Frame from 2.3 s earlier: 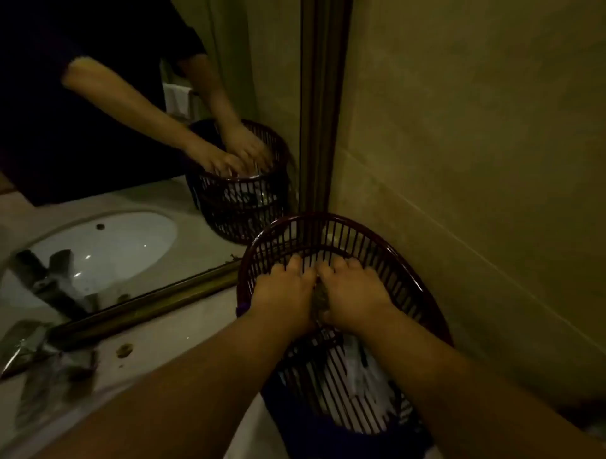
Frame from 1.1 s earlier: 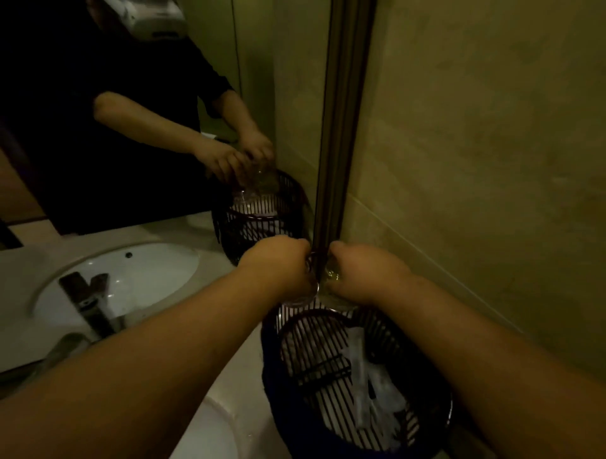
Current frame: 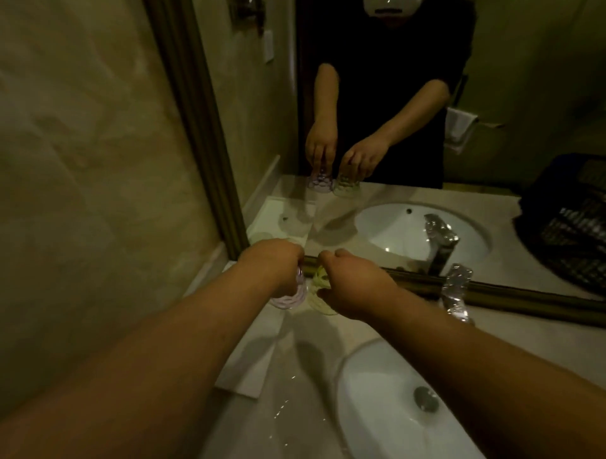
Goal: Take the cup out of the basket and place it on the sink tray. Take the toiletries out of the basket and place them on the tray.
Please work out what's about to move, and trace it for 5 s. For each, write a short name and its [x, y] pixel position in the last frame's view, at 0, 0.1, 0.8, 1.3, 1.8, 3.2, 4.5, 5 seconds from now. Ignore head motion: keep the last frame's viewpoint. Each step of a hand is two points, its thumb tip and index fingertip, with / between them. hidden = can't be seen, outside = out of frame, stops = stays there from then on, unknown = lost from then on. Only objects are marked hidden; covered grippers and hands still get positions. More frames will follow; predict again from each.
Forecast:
purple glass cup: [290, 289] [266, 291] [238, 272] [244, 274] [290, 269] hidden hidden hidden
yellow glass cup: [322, 292] [297, 297] [260, 275] [263, 275] [319, 274] hidden hidden hidden
long toiletry packet with black label: hidden hidden hidden [273, 282] hidden hidden outside outside
left hand: [296, 281]/[299, 266] [274, 283]/[280, 270] [240, 267]/[245, 256] [246, 272]/[245, 261] [476, 319]/[467, 304] outside outside outside
right hand: [316, 290]/[319, 261] [296, 297]/[299, 267] [266, 281]/[269, 260] [269, 279]/[272, 258] [484, 317]/[481, 310] outside outside unknown

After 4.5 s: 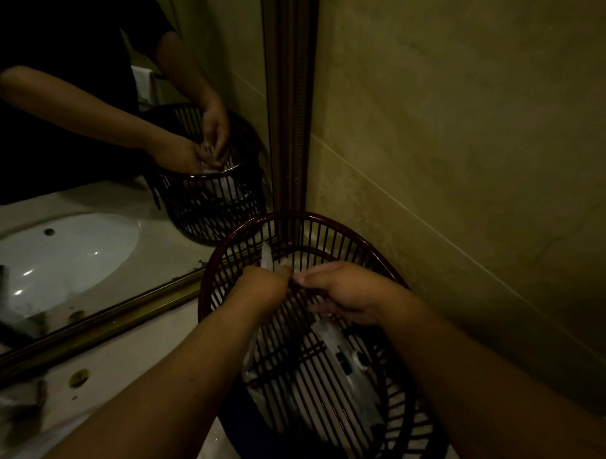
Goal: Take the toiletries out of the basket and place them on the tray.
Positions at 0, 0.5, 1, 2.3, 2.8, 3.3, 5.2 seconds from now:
long toiletry packet with black label: [260, 298] [271, 293] [269, 301] hidden [264, 300] [268, 292] [273, 296]
left hand: [289, 258]/[262, 238] [291, 281]/[273, 277] [309, 270]/[290, 255] unknown

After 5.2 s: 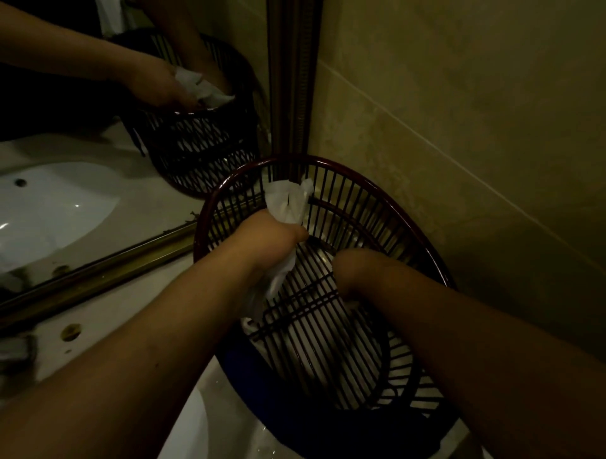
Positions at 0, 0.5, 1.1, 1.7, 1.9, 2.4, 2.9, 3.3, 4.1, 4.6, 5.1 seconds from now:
long toiletry packet with black label: [276, 248] [236, 223] hidden hidden hidden hidden hidden outside outside hidden hidden
small round soap with black label: hidden [295, 198] outside hidden hidden hidden hidden hidden hidden hidden hidden
left hand: [305, 229]/[295, 220] [282, 183]/[277, 192] outside unknown
right hand: [352, 298]/[347, 284] [286, 206]/[291, 197] outside unknown

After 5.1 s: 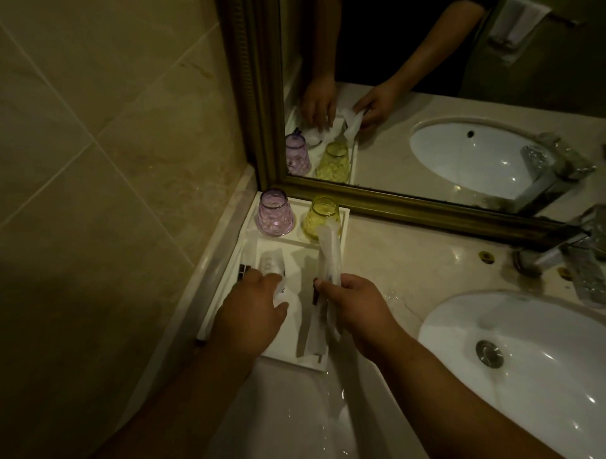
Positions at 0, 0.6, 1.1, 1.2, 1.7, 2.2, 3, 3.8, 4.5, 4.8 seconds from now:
long white toiletry packet: [324, 292] [350, 289] [320, 290] [312, 294] [266, 271] [258, 260] [247, 271] stops
long white toiletry packet: hidden [360, 278] [338, 276] [333, 274] [323, 283] [315, 280] [279, 269] [263, 263] [259, 278] [259, 278]
small white plastic packet: [274, 270] [324, 257] [318, 264] stops
small round soap with black label: hidden hidden hidden hidden [310, 289] [303, 292] [314, 296] stops
left hand: [287, 300]/[277, 272] [328, 288]/[335, 280] [324, 278]/[324, 267] [315, 282]/[314, 270] [283, 306]/[282, 287] [257, 294]/[262, 279] [293, 307]/[292, 284] [278, 305]/[271, 284] [293, 315]/[294, 299] [292, 317]/[293, 298]
right hand: [320, 279]/[318, 295] [349, 278]/[351, 294] [334, 272]/[323, 287] [329, 276]/[318, 287] [315, 285]/[308, 295] [308, 286]/[301, 299] [322, 293]/[309, 286] [316, 305]/[319, 295] [313, 350]/[311, 318] [310, 349]/[310, 312]

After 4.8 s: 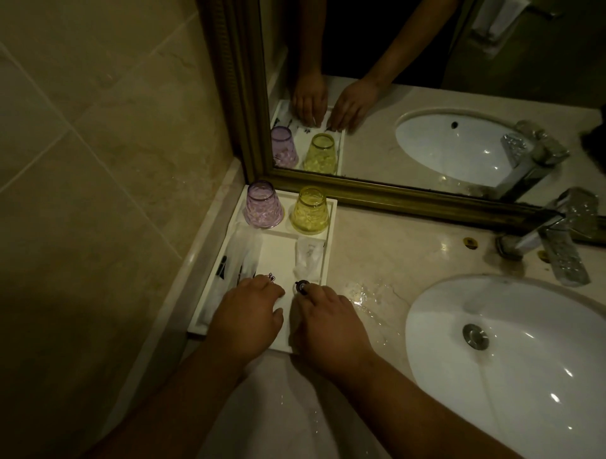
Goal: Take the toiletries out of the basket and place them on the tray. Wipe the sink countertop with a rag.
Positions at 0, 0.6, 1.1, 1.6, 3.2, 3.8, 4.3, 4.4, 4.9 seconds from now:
purple rag: hidden hidden outside outside outside [373, 443] outside [338, 448] [349, 446]
left hand: [283, 306]/[283, 288] [397, 311]/[389, 287] outside outside outside/[296, 413] outside/[233, 394] outside/[235, 400] outside/[236, 402] outside/[238, 408]
right hand: [301, 337]/[300, 301] [401, 310]/[398, 290] outside outside outside outside/[351, 425] outside/[291, 441] outside/[314, 435] outside/[287, 408]

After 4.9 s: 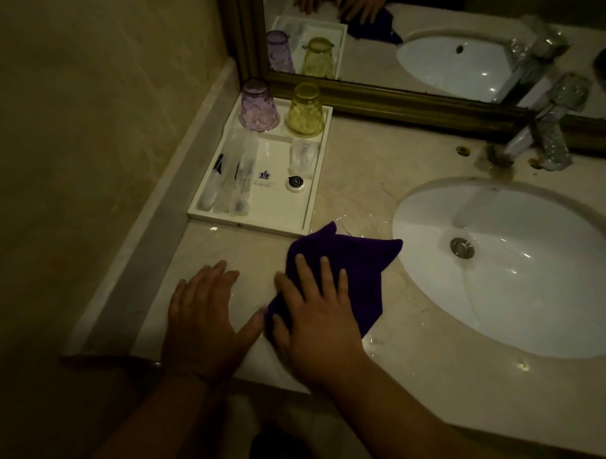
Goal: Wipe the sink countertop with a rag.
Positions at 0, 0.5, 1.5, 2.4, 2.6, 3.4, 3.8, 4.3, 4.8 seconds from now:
purple rag: [333, 282] [375, 270] [345, 323] [358, 219] [350, 258] [337, 329] [333, 327] [340, 305] [381, 269]
left hand: [260, 311]/[235, 274] [259, 311]/[234, 276] [260, 306]/[232, 275] [263, 306]/[235, 277] [261, 310]/[235, 276] [317, 322]/[286, 331] [288, 307]/[270, 324] [267, 280]/[263, 298] [257, 228]/[267, 238]
right hand: [275, 311]/[279, 269] [335, 287]/[348, 245] [292, 378]/[296, 317] [310, 241]/[322, 205] [295, 283]/[313, 241] [361, 331]/[388, 357] [384, 332]/[395, 343] [412, 292]/[420, 289] [504, 257]/[502, 228]

